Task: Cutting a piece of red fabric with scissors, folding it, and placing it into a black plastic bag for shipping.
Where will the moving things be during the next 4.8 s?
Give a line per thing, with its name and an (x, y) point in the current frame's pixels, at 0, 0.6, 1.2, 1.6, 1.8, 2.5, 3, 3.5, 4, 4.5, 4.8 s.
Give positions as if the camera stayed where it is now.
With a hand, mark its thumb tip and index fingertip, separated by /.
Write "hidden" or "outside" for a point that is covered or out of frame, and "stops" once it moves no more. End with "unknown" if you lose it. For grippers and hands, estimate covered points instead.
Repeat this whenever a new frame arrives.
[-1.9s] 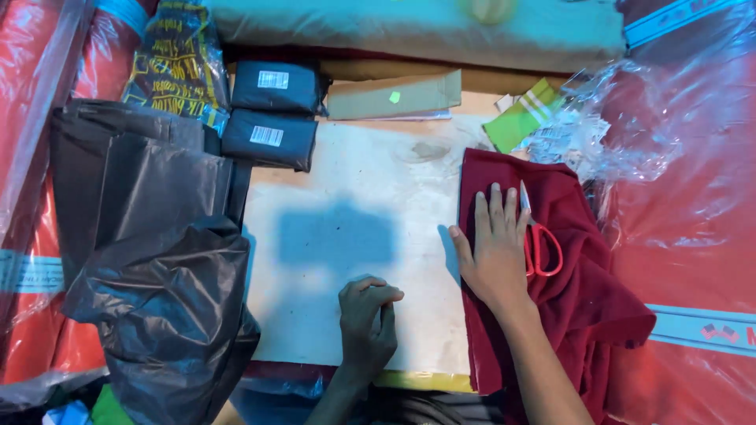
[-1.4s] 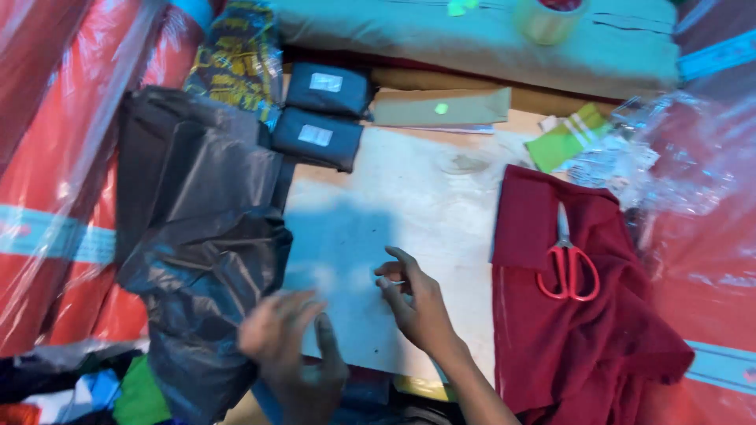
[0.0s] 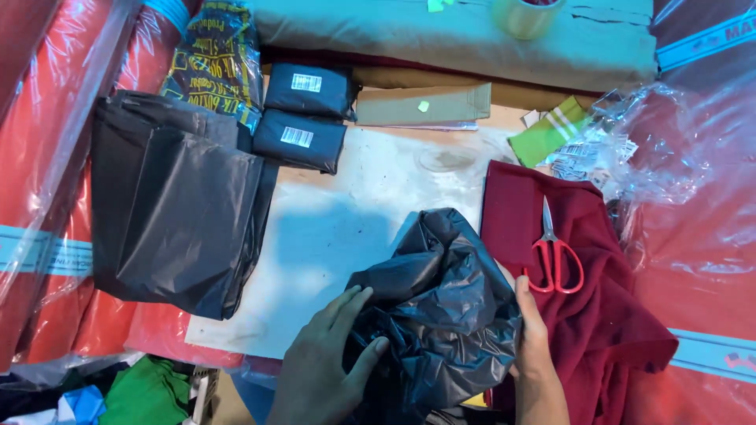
crumpled black plastic sheet: (437, 313) (446, 307) (441, 277) (420, 268) (418, 267) (409, 264) (409, 264) (409, 264) (410, 270) (396, 261) (396, 258)
left hand: (383, 340)/(370, 285) (385, 311)/(388, 302) (351, 264)/(350, 247) (399, 309)/(397, 280) (441, 320)/(443, 294) (418, 306)/(423, 293) (418, 307)/(422, 293) (420, 306)/(423, 293) (413, 313)/(397, 263) (400, 329)/(386, 290) (390, 321)/(387, 270)
right hand: (522, 276)/(479, 259) (508, 280)/(503, 243) (574, 244)/(567, 220) (554, 293)/(563, 262) (490, 310)/(515, 259) (463, 294)/(487, 258) (464, 294)/(485, 260) (464, 293)/(485, 261) (543, 287)/(536, 268) (539, 349)/(551, 290) (538, 315)/(532, 301)

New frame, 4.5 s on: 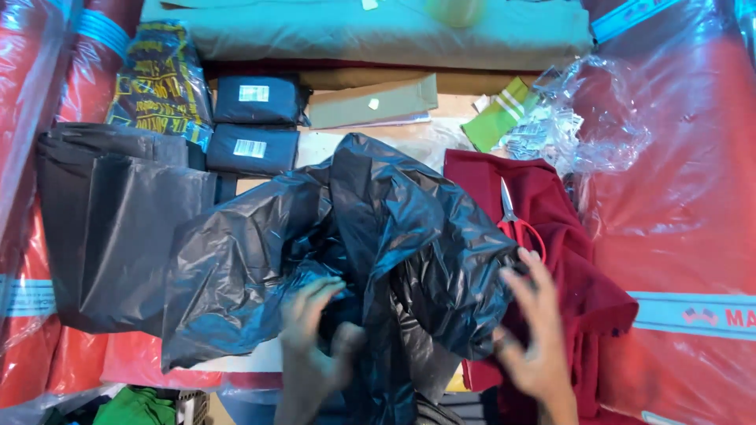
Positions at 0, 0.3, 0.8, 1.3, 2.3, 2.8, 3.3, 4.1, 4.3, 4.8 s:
crumpled black plastic sheet: (360, 260) (362, 257) (351, 244) (318, 258) (295, 286) (400, 220) (355, 221) (357, 225) (358, 224) (364, 231)
left hand: (356, 326)/(343, 290) (355, 320)/(346, 270) (132, 216)/(142, 132) (453, 367)/(440, 293) (324, 304)/(311, 295) (457, 304)/(462, 299) (408, 320)/(391, 322) (380, 344)/(384, 330) (329, 315)/(363, 298) (346, 315)/(321, 267)
right hand: (494, 330)/(503, 271) (496, 296)/(489, 283) (548, 269)/(548, 282) (557, 261)/(541, 267) (520, 310)/(511, 305) (416, 377)/(407, 365) (502, 315)/(558, 233) (487, 281)/(509, 250) (524, 277)/(550, 252) (554, 271)/(575, 250)

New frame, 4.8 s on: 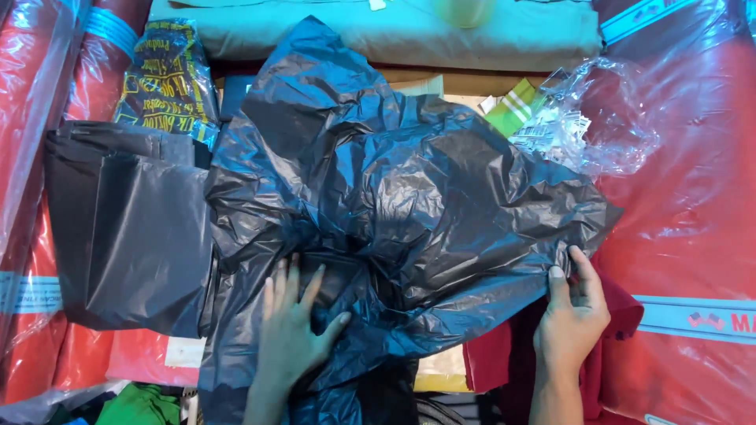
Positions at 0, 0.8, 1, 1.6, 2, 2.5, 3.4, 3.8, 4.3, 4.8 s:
crumpled black plastic sheet: (366, 230) (362, 231) (365, 233) (315, 229) (291, 228) (285, 242) (258, 252) (254, 250) (252, 253) (258, 260)
left hand: (349, 314)/(323, 266) (280, 281)/(273, 265) (272, 271)/(263, 256) (100, 201)/(123, 170) (276, 243)/(249, 210) (291, 286)/(252, 235) (317, 315)/(277, 265) (367, 314)/(332, 269) (339, 326)/(319, 286) (404, 317)/(391, 277)
right hand: (556, 270)/(577, 248) (519, 278)/(523, 256) (496, 288)/(503, 255) (468, 308)/(463, 290) (431, 320)/(448, 276) (440, 329)/(448, 292) (454, 332)/(440, 306) (510, 273)/(517, 248) (498, 256)/(503, 242) (472, 205)/(494, 216)

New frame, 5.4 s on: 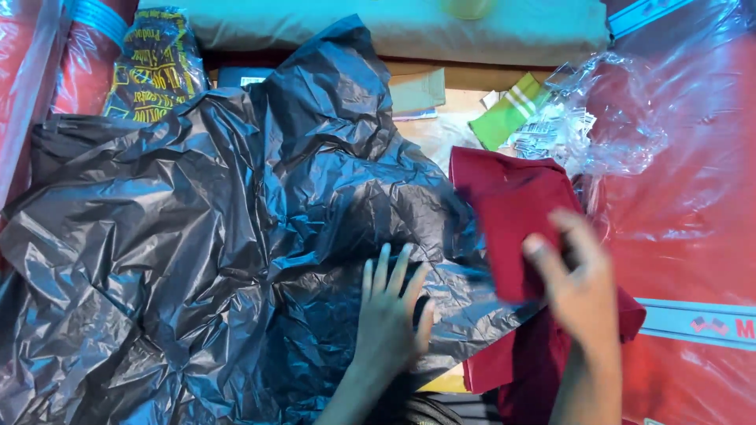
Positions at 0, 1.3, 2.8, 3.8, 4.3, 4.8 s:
crumpled black plastic sheet: (260, 254) (265, 251) (265, 250) (245, 254) stops
small folded red fabric piece: (514, 248) (472, 267) (458, 267) (436, 280) stops
left hand: (432, 306)/(429, 266) (434, 279)/(429, 248) (411, 277)/(398, 236) (389, 288)/(377, 244) (386, 283)/(380, 246) (394, 256)/(388, 225)
right hand: (533, 242)/(547, 216) (489, 272)/(499, 245) (489, 290)/(488, 292) (445, 300)/(447, 266) (439, 188)/(440, 191) (424, 199)/(434, 184)

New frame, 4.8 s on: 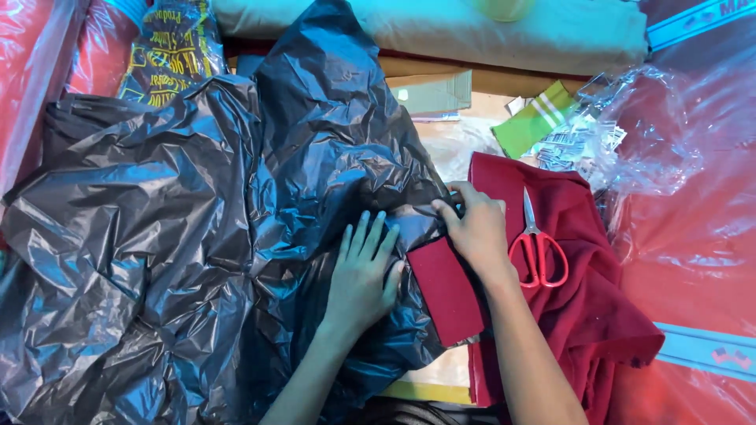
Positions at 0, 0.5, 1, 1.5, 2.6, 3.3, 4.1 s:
small folded red fabric piece: (445, 290) (428, 277) (445, 289) (453, 289) (445, 286) (441, 297) (444, 311)
left hand: (403, 263)/(398, 230) (428, 286)/(409, 232) (426, 308)/(409, 248) (417, 368)/(424, 324) (376, 400)/(390, 375) (364, 362)/(364, 308) (398, 235)/(391, 191)
right hand: (436, 205)/(447, 190) (423, 277)/(429, 238) (459, 285)/(472, 256) (464, 297)/(481, 280) (460, 288)/(464, 280) (457, 299)/(460, 285) (464, 313)/(462, 287)

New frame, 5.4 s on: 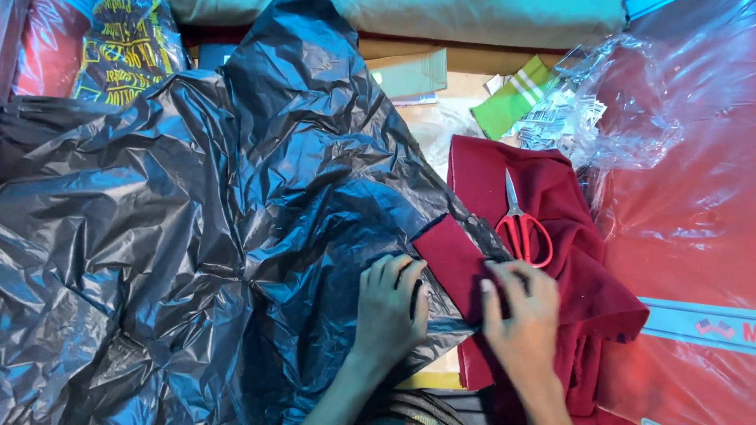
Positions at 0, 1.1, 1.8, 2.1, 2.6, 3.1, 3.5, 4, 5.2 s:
red-handled scissors: (517, 222) (517, 222) (517, 222) (517, 222) (517, 222) (519, 220) (528, 281) (499, 391) (485, 394)
left hand: (424, 289)/(423, 264) (442, 353)/(448, 339) (446, 351)/(455, 337) (446, 354)/(459, 336) (448, 351)/(462, 338) (451, 356)/(460, 340) (450, 355)/(458, 344) (450, 358)/(457, 350) (454, 360)/(459, 359)
right hand: (489, 284)/(492, 263) (498, 298)/(504, 288) (458, 294)/(458, 268) (458, 298)/(458, 269) (464, 298)/(461, 271) (510, 247)/(538, 205) (527, 299)/(522, 265) (491, 412)/(495, 408) (472, 402)/(474, 400)

